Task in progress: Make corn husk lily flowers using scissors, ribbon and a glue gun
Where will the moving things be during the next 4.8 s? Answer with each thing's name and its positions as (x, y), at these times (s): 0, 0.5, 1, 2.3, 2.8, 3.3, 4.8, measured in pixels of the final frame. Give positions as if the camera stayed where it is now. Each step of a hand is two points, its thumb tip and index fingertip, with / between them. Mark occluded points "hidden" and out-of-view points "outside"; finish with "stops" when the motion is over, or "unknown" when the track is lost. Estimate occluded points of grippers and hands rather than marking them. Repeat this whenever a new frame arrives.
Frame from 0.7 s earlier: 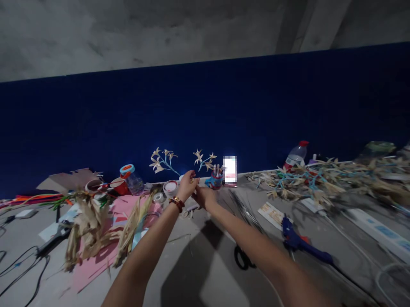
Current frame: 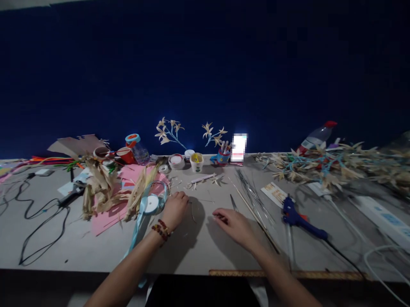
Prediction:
thin wire stem with corn husk tip: (192, 211) (204, 209) (210, 226) (194, 222) (193, 215) (200, 214) (200, 222)
left hand: (187, 202)/(190, 203) (198, 208)/(203, 208) (209, 225)/(209, 226) (193, 218)/(193, 219) (193, 210)/(193, 211) (200, 210)/(198, 208) (198, 215)/(197, 213)
right hand: (216, 216)/(213, 215) (208, 209)/(205, 204) (212, 225)/(212, 226) (202, 202)/(203, 195) (216, 195)/(213, 194) (204, 222)/(202, 225) (204, 228)/(203, 232)

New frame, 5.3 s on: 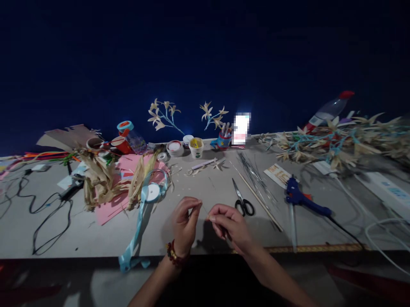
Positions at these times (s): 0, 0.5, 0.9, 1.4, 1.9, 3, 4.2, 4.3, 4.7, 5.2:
thin wire stem with corn husk tip: (203, 212) (203, 210) (206, 213) (207, 213) (207, 215) (207, 217) (208, 217) stops
left hand: (199, 207)/(201, 205) (199, 205)/(199, 203) (202, 205)/(201, 204) (204, 206)/(202, 204) (205, 208)/(202, 206) (203, 211)/(201, 208) (206, 210)/(204, 207) stops
right hand: (209, 215)/(210, 221) (208, 214)/(208, 219) (210, 214)/(211, 221) (210, 215)/(213, 227) (212, 215)/(215, 226) (211, 216)/(214, 231) (212, 217)/(215, 231) (212, 217)/(215, 231) stops

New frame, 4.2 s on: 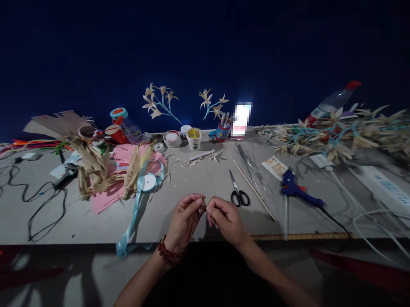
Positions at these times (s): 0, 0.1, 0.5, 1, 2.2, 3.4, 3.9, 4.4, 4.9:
thin wire stem with corn husk tip: (204, 207) (204, 207) (206, 206) (206, 207) (202, 210) (211, 219) stops
left hand: (202, 200)/(200, 197) (202, 200)/(200, 197) (203, 201)/(202, 198) (204, 201)/(201, 197) (203, 200)/(201, 203) (216, 222)/(213, 222) (215, 224)/(212, 222) (213, 225)/(209, 221) (211, 223)/(209, 222)
right hand: (209, 207)/(211, 221) (208, 207)/(211, 220) (210, 206)/(213, 217) (211, 208)/(213, 218) (203, 208)/(206, 219) (219, 220)/(211, 225) (219, 223)/(214, 226) (218, 223)/(213, 225) (216, 219)/(213, 223)

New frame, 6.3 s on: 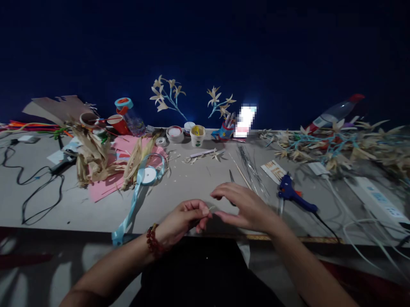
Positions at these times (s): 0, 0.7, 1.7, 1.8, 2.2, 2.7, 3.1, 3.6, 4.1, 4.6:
thin wire stem with corn husk tip: (209, 211) (212, 212) (204, 197) (207, 196) (259, 173) (268, 168) (266, 167) (217, 186) (214, 188) (215, 193)
blue hot glue gun: (291, 192) (291, 192) (299, 190) (299, 191) (295, 193) (357, 195) (354, 206) (259, 214) (250, 216) (252, 219)
left hand: (210, 210)/(209, 216) (216, 210)/(212, 219) (205, 198)/(204, 201) (207, 197)/(207, 200) (260, 174)/(261, 177) (273, 171)/(269, 165) (271, 163)/(268, 170) (219, 184)/(219, 189) (215, 188)/(214, 193) (216, 192)/(216, 195)
right hand: (217, 213)/(211, 202) (213, 212)/(215, 210) (300, 198)/(297, 188) (302, 200)/(297, 190) (297, 202)/(292, 193) (334, 198)/(329, 191) (330, 207)/(317, 205) (243, 216)/(241, 211) (239, 217)/(237, 207) (257, 210)/(242, 205)

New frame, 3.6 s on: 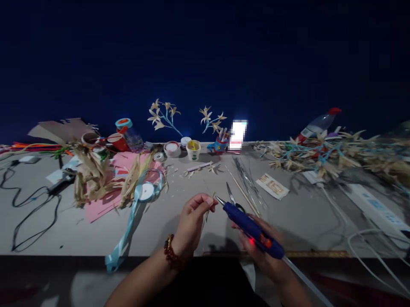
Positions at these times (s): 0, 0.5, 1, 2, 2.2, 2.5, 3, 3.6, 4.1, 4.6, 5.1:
thin wire stem with corn husk tip: (211, 201) (208, 203) (209, 208) (212, 209) (213, 209) (212, 211) (212, 212) (212, 217) (215, 218) stops
blue hot glue gun: (252, 229) (244, 232) (248, 235) (251, 238) (251, 239) (251, 242) (251, 242) (286, 202) (285, 207) (287, 211) (287, 211)
left hand: (213, 199)/(213, 204) (209, 203)/(209, 208) (210, 208)/(211, 211) (213, 211)/(214, 215) (213, 212)/(215, 216) (213, 212)/(214, 217) (212, 213)/(212, 218) (211, 216)/(208, 224) (215, 219)/(212, 225) (217, 225)/(212, 229) (217, 224)/(214, 229)
right hand: (239, 231)/(236, 226) (235, 233)/(233, 222) (251, 224)/(237, 219) (256, 226)/(243, 222) (255, 227)/(243, 222) (255, 229)/(243, 224) (254, 230)/(243, 225) (290, 211)/(286, 200) (287, 208)/(283, 201) (222, 215)/(220, 217) (223, 218)/(220, 220)

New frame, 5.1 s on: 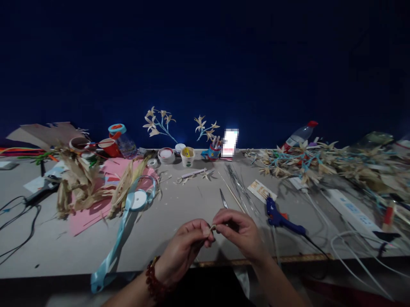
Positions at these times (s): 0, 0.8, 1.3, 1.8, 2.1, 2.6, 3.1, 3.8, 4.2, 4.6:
thin wire stem with corn husk tip: (212, 229) (211, 231) (211, 232) (212, 232) (212, 233) (211, 232) (209, 232) (209, 232) (208, 232) (197, 229)
left hand: (212, 232)/(209, 238) (212, 231)/(209, 237) (212, 236)/(209, 239) (212, 237)/(209, 242) (212, 236)/(209, 241) (212, 237)/(209, 241) (212, 234)/(208, 240) (209, 234)/(206, 238) (207, 232)/(205, 237) (197, 229)/(195, 234)
right hand: (218, 226)/(215, 228) (216, 226)/(213, 225) (213, 234)/(211, 230) (213, 234)/(212, 229) (213, 234)/(214, 230) (213, 233)/(214, 231) (212, 233)/(214, 230) (210, 232)/(213, 231) (210, 231)/(211, 225) (229, 205)/(231, 209)

